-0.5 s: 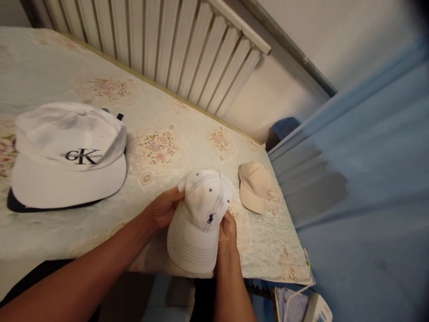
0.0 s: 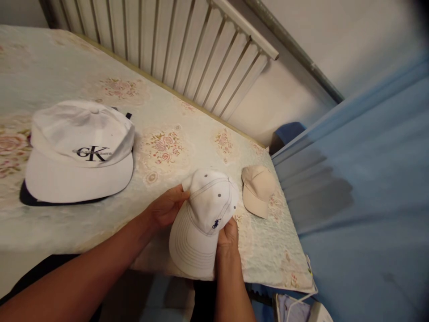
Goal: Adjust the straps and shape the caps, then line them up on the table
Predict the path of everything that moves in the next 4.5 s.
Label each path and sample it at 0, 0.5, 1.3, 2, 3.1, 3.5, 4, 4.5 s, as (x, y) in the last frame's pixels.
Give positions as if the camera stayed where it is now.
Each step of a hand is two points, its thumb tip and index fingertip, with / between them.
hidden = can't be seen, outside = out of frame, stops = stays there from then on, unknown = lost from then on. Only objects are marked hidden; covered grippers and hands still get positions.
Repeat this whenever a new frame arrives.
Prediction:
white cap with small dark polo logo: (204, 222) (204, 221) (202, 222) (204, 223) (203, 225) (203, 224) (205, 225) (213, 223)
left hand: (195, 194)/(203, 185) (196, 194)/(203, 189) (187, 185)/(198, 184) (188, 185)/(197, 180) (192, 187)/(200, 184) (195, 190)/(203, 187) (197, 194)/(204, 194) (201, 208)/(210, 197)

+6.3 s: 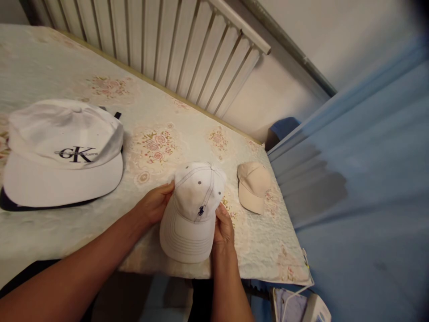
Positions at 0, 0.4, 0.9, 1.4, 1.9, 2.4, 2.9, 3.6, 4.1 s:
left hand: (181, 184)/(190, 181) (179, 185)/(187, 180) (178, 182)/(186, 178) (177, 183)/(188, 182) (179, 183)/(189, 180) (185, 191)/(192, 185) (184, 189)/(192, 185) (187, 192)/(197, 195) (187, 197)/(195, 195)

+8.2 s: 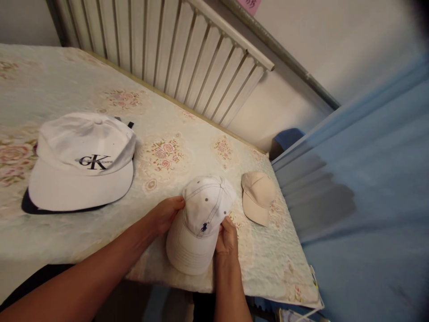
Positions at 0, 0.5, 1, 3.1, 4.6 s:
left hand: (190, 207)/(196, 202) (192, 203)/(198, 200) (193, 198)/(200, 198) (192, 196)/(200, 194) (194, 200)/(200, 198)

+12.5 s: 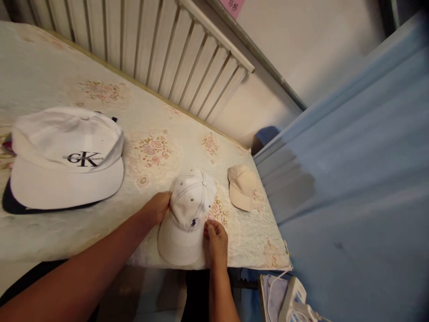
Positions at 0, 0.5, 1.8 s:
right hand: (208, 224)/(209, 222) (210, 207)/(210, 203) (212, 231)/(208, 224)

